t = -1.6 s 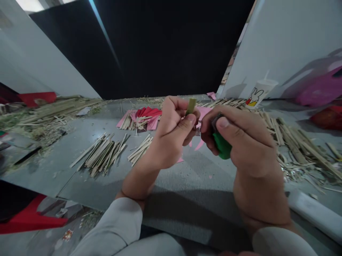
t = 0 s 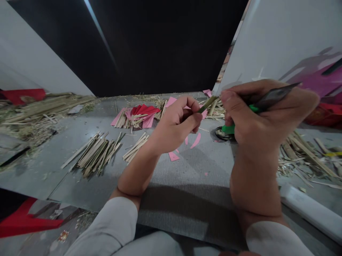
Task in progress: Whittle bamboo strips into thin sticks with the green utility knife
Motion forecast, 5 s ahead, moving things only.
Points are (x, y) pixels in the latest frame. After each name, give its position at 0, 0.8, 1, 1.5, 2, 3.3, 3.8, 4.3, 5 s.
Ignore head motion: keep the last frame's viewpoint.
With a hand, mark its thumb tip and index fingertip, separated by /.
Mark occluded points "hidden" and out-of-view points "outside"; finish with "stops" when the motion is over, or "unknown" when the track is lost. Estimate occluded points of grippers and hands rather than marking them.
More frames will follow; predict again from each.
green bamboo strip: (206, 106) (202, 109) (196, 117) (195, 114) (198, 108) (200, 110) (197, 110) (200, 114) (197, 109)
green utility knife: (256, 107) (214, 132) (217, 132) (213, 133) (211, 131) (211, 133) (210, 131) (212, 137) (209, 134)
left hand: (201, 115)/(195, 115) (196, 122)/(193, 116) (209, 132)/(197, 119) (225, 130)/(191, 116) (221, 125)/(186, 117) (222, 131)/(189, 118) (217, 124)/(186, 117) (224, 136)/(189, 120) (223, 130)/(188, 117)
right hand: (224, 93)/(222, 99) (199, 117)/(210, 135) (199, 117)/(211, 138) (197, 117)/(209, 136) (196, 114)/(208, 133) (192, 119)/(210, 136) (197, 114)/(208, 132) (195, 123)/(210, 138) (189, 120)/(209, 136)

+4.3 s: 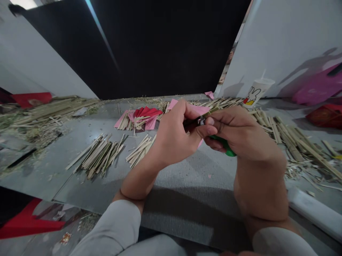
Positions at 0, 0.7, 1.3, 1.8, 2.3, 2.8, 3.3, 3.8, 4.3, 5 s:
green bamboo strip: (205, 116) (202, 111) (203, 111) (199, 111) (203, 113) (201, 109) (202, 109) (204, 113) (204, 113) (206, 110)
green utility knife: (217, 139) (213, 136) (213, 137) (211, 132) (213, 139) (212, 133) (212, 133) (213, 138) (212, 138) (214, 134)
left hand: (229, 138)/(193, 122) (228, 133)/(192, 119) (225, 133)/(191, 120) (221, 125)/(184, 118) (223, 133)/(193, 123) (219, 124)/(191, 119) (213, 121)/(194, 118) (218, 129)/(194, 121) (220, 132)/(194, 120) (221, 132)/(194, 119)
right hand: (199, 125)/(215, 140) (194, 122)/(213, 138) (191, 122)/(214, 138) (200, 114)/(212, 134) (195, 127)/(213, 141) (199, 116)/(211, 133) (199, 119)/(211, 134) (200, 129)/(213, 139) (198, 122)/(213, 140) (200, 118)/(214, 139)

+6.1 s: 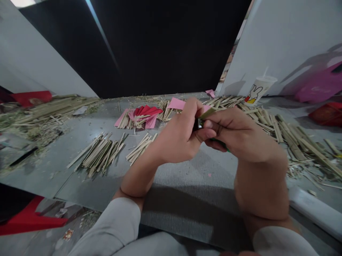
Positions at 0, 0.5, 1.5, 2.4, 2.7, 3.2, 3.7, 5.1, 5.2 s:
green bamboo strip: (206, 114) (205, 109) (201, 111) (206, 114) (209, 115) (206, 110) (206, 108) (206, 108) (203, 106)
green utility knife: (213, 139) (206, 119) (219, 106) (217, 139) (219, 139) (218, 136) (215, 139) (217, 136) (216, 135)
left hand: (223, 137)/(200, 121) (220, 129)/(193, 118) (228, 138)/(200, 118) (226, 143)/(197, 122) (224, 138)/(199, 121) (223, 136)/(196, 119) (226, 136)/(196, 116) (225, 133)/(197, 118) (222, 128)/(195, 116)
right hand: (201, 131)/(219, 142) (201, 118)/(215, 137) (200, 102)/(213, 122) (195, 125)/(216, 143) (195, 126)/(215, 146) (196, 120)/(217, 140) (198, 123)/(218, 141) (199, 114)/(218, 136) (199, 111)/(216, 134)

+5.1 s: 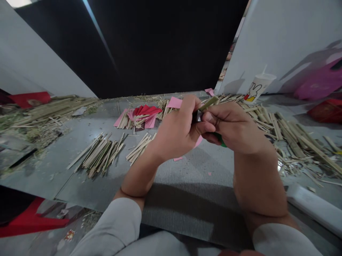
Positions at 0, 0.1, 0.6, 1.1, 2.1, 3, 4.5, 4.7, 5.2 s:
green bamboo strip: (205, 107) (202, 105) (200, 106) (205, 107) (206, 113) (203, 111) (203, 110) (200, 106) (202, 114)
green utility knife: (216, 135) (215, 134) (212, 137) (216, 136) (215, 142) (212, 136) (212, 135) (214, 132) (230, 110)
left hand: (224, 132)/(196, 117) (221, 127)/(194, 115) (220, 130)/(193, 116) (222, 133)/(196, 116) (226, 145)/(201, 121) (222, 138)/(198, 119) (224, 131)/(198, 120) (220, 130)/(194, 117) (225, 131)/(198, 118)
right hand: (198, 113)/(217, 135) (198, 110)/(215, 133) (189, 125)/(213, 135) (199, 114)/(218, 137) (198, 123)/(219, 145) (192, 121)/(216, 141) (193, 121)/(216, 140) (199, 111)/(211, 133) (206, 102)/(211, 110)

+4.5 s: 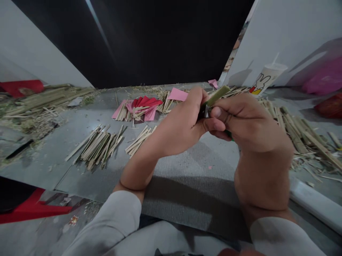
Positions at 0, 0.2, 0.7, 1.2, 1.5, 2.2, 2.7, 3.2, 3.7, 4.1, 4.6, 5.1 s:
green bamboo strip: (213, 100) (209, 95) (211, 104) (215, 93) (212, 98) (211, 101) (205, 100) (212, 102) (206, 100) (209, 104) (201, 99) (208, 102)
green utility knife: (222, 128) (225, 125) (246, 100) (229, 123) (231, 128) (225, 131) (220, 125) (224, 132) (219, 129) (221, 133) (214, 126) (219, 132)
left hand: (238, 124)/(206, 111) (232, 123)/(200, 108) (238, 124)/(206, 109) (209, 102)/(206, 103) (228, 120)/(207, 105) (236, 126)/(194, 109) (228, 113)/(192, 105) (230, 126)/(194, 111) (229, 126)/(190, 109) (228, 130)/(192, 112) (221, 117)/(184, 108) (224, 127)/(191, 111)
right hand: (202, 111)/(225, 134) (209, 100)/(220, 127) (217, 90)/(223, 100) (211, 102)/(218, 128) (210, 113)/(223, 134) (204, 113)/(219, 135) (204, 99)/(215, 127) (200, 112)/(224, 136) (200, 106)/(215, 133) (202, 111)/(220, 137) (200, 102)/(212, 129) (199, 111)/(217, 135)

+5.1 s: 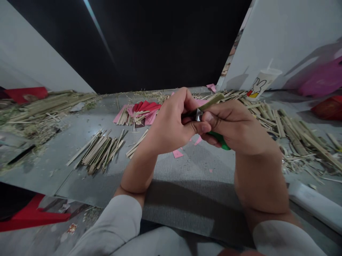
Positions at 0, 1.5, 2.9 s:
green utility knife: (215, 135) (208, 134) (215, 135)

